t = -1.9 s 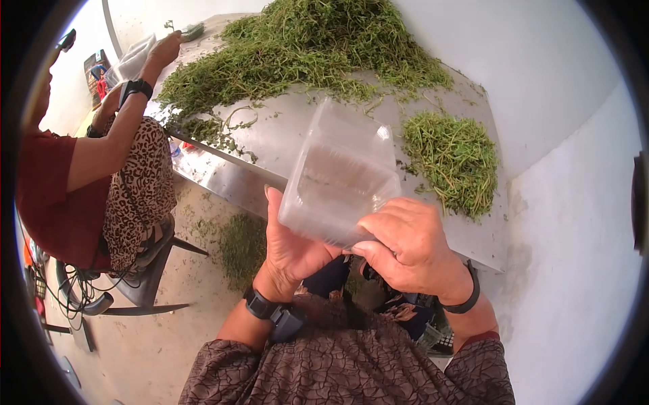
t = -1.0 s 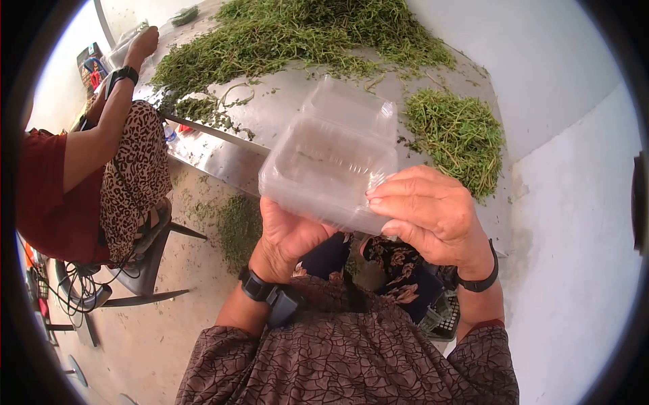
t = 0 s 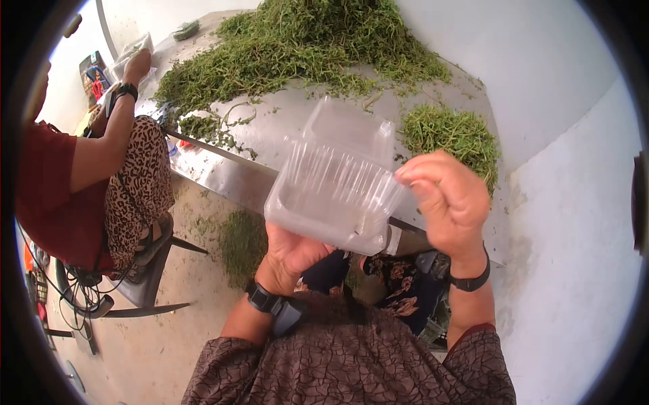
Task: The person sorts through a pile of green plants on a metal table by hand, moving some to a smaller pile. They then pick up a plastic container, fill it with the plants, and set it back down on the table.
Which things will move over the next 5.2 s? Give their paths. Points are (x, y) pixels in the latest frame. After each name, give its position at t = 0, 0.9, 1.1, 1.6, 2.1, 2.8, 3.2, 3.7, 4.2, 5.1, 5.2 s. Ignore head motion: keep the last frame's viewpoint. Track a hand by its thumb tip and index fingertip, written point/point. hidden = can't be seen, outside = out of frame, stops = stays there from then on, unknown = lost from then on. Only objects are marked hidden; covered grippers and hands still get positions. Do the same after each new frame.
stack of clear plastic clamshell containers: (336, 180) (334, 179) (333, 178) (331, 182) (304, 174) (270, 176) (271, 171) (282, 169) (281, 172) (308, 173) (341, 174)
single clear plastic clamshell container: (342, 167) (338, 166) (336, 165) (362, 140) (441, 100) (391, 130) (383, 128) (390, 130) stops
left hand: (280, 180)/(330, 169) (274, 181)/(327, 172) (278, 181)/(326, 171) (276, 182)/(326, 174) (249, 195)/(293, 183) (220, 208)/(258, 189) (219, 212)/(257, 193) (225, 212)/(264, 193) (235, 234)/(266, 202) (253, 268)/(256, 234) (229, 255)/(275, 218)
right hand: (406, 180)/(410, 177) (387, 219)/(388, 209) (386, 217)/(387, 208) (434, 174)/(436, 168) (501, 148)/(500, 142) (416, 173)/(417, 161) (399, 182)/(400, 166) (404, 186)/(407, 157) (366, 292)/(367, 248) (388, 279)/(397, 235) (389, 277)/(404, 257)

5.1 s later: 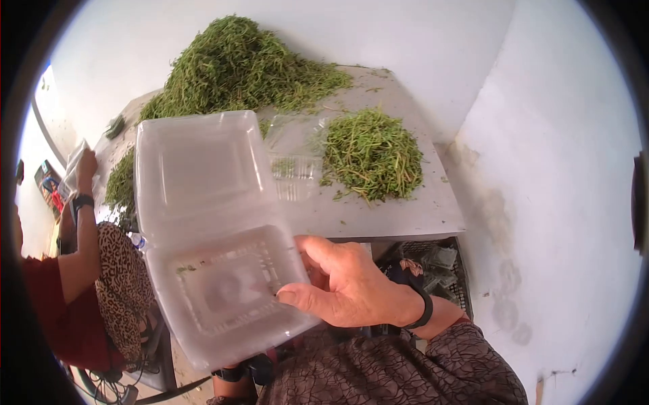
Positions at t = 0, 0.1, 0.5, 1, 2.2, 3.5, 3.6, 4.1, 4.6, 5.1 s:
stack of clear plastic clamshell containers: (218, 233) (238, 225) (399, 157) (476, 124) (388, 102) stops
single clear plastic clamshell container: (295, 159) (295, 159) (295, 159) (295, 159) (295, 159) (280, 170) (279, 168) (282, 169) (280, 174) (280, 174)
left hand: (217, 320)/(214, 292) (189, 314)/(217, 275) (301, 244)/(278, 197) (227, 208)/(225, 188) (248, 199)/(238, 180) (264, 212)/(265, 195) (264, 212)/(265, 191) (255, 206)/(257, 194) (253, 211)/(251, 207) (262, 213)/(260, 204)
right hand: (280, 298)/(295, 258) (291, 295)/(314, 273) (439, 206)/(435, 207) (491, 148)/(493, 164) (407, 103)/(411, 116) (389, 207)/(387, 194) (380, 217)/(378, 204) (385, 209)/(384, 200) (367, 197)/(365, 186) (373, 193)/(371, 191)

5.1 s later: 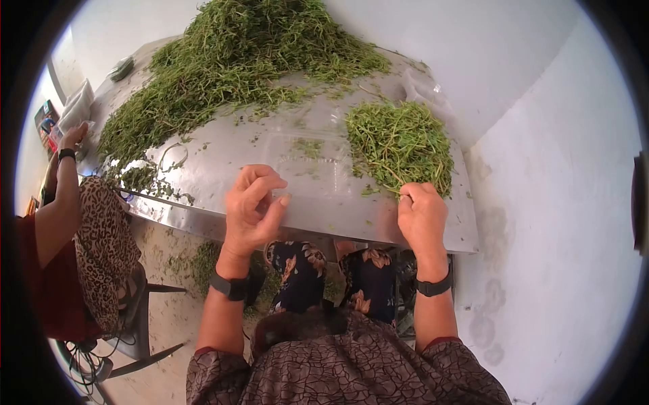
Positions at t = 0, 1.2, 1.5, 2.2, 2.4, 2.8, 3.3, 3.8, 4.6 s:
left hand: (282, 197)/(282, 186) (278, 198)/(276, 182) (279, 197)/(279, 182) (278, 195)/(275, 174) (280, 197)/(279, 176) (281, 200)/(285, 181) (283, 200)/(286, 181) (285, 199)/(287, 180) (279, 196)/(281, 179)
right hand: (405, 196)/(404, 194) (399, 203)/(399, 199) (400, 205)/(401, 200) (399, 206)/(400, 203) (398, 206)/(399, 202) (400, 191)/(401, 185) (400, 185)/(399, 189) (367, 162)/(367, 158) (399, 194)/(400, 191)

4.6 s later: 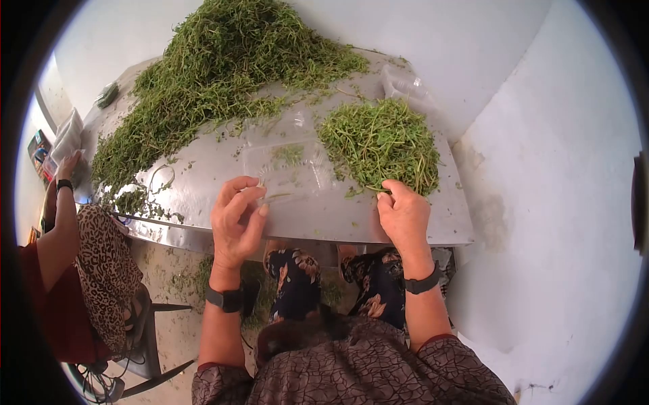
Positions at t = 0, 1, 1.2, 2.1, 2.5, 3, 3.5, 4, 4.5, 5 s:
small bunch of leafy green sprigs: hidden hidden hidden hidden hidden hidden hidden hidden (335, 126) (283, 186)
right hand: (383, 193)/(384, 189) (313, 147)/(312, 148) (315, 161)/(315, 162) (354, 207)/(354, 203) (354, 208)/(353, 206) (354, 208)/(353, 204) (402, 148)/(401, 133) (412, 139)/(408, 128) (355, 129)/(356, 116) (358, 193)/(356, 182)

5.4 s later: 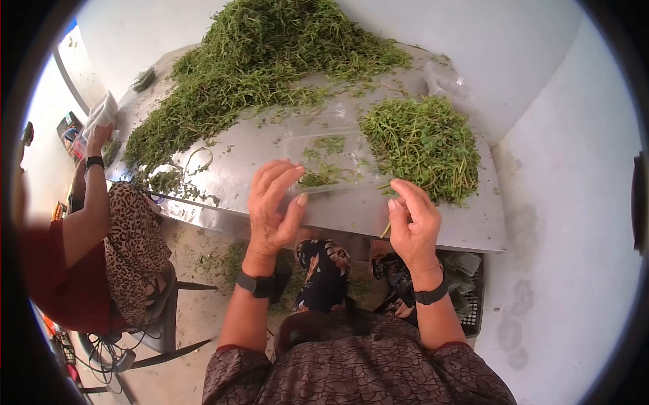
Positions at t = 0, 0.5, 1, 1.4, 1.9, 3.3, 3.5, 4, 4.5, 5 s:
left hand: (303, 198)/(299, 171) (310, 199)/(307, 179) (330, 199)/(326, 184) (289, 180)/(292, 158) (279, 182)/(279, 159) (297, 189)/(312, 176) (297, 190)/(309, 179) (299, 195)/(307, 183) (302, 196)/(311, 185) (300, 200)/(309, 177)
right hand: (393, 201)/(393, 183) (370, 212)/(371, 183) (371, 218)/(372, 188) (370, 219)/(373, 188) (368, 219)/(371, 190) (397, 218)/(392, 196) (394, 238)/(387, 216) (390, 237)/(389, 231) (386, 165)/(387, 148) (463, 154)/(470, 152)

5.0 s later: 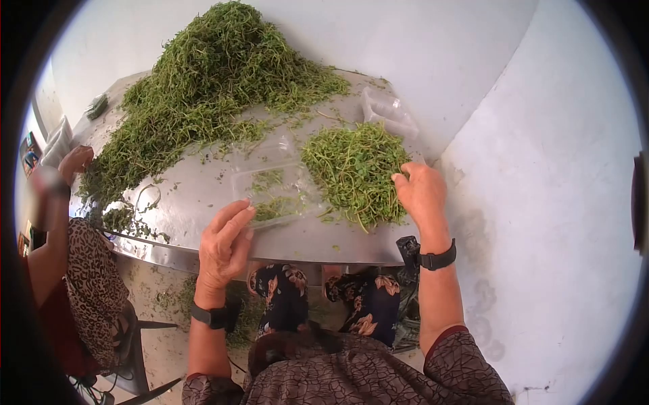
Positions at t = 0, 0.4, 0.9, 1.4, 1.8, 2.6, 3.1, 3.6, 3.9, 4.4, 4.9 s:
long-stemmed green sprig: hidden (412, 168) (328, 171) (292, 203) (292, 203) (292, 203) hidden hidden hidden hidden hidden
thin green sprig: hidden hidden hidden hidden (408, 183) (310, 188) (294, 205) (290, 208) (287, 211) (280, 203) (270, 208)
right hand: (398, 175)/(405, 173) (409, 172)/(411, 173) (352, 164)/(346, 155) (397, 183)/(410, 192) (409, 182)/(412, 192) (327, 166)/(329, 174) (323, 188)/(318, 180) (316, 208)/(305, 195) (304, 217)/(296, 206) (301, 208)/(295, 197) (292, 217)/(280, 203)

